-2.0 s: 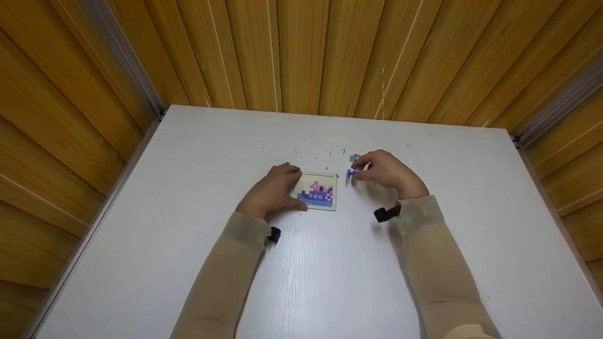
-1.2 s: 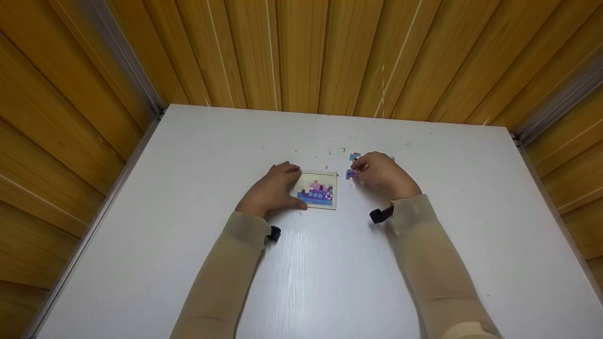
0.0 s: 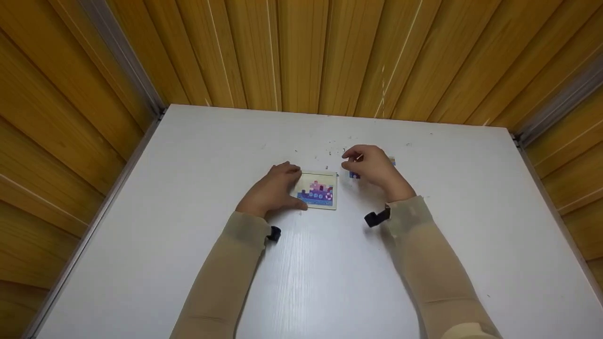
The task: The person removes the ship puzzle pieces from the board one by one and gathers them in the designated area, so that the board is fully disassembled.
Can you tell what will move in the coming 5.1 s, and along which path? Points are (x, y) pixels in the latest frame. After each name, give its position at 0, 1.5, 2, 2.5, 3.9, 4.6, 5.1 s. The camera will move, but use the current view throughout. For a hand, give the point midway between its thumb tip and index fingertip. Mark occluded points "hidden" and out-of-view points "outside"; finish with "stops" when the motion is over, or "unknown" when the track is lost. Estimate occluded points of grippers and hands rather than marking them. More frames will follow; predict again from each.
pink puzzle piece: (317, 187) (316, 189) (316, 189) (316, 188) (316, 188) (320, 185) (331, 179)
right hand: (348, 164) (319, 190) (319, 192) (319, 191) (317, 194) (321, 191) (334, 188)

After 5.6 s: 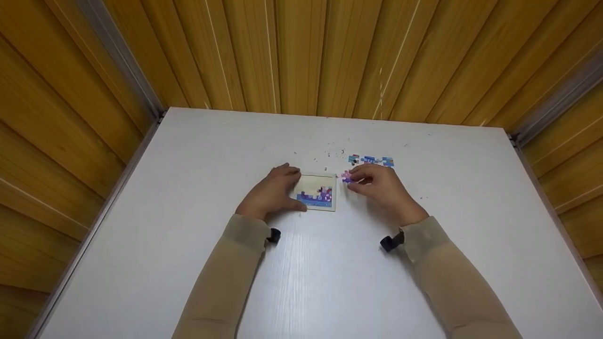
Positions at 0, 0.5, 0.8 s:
pink puzzle piece: (347, 177) (362, 175) (367, 174)
right hand: (353, 187) (367, 185) (373, 182)

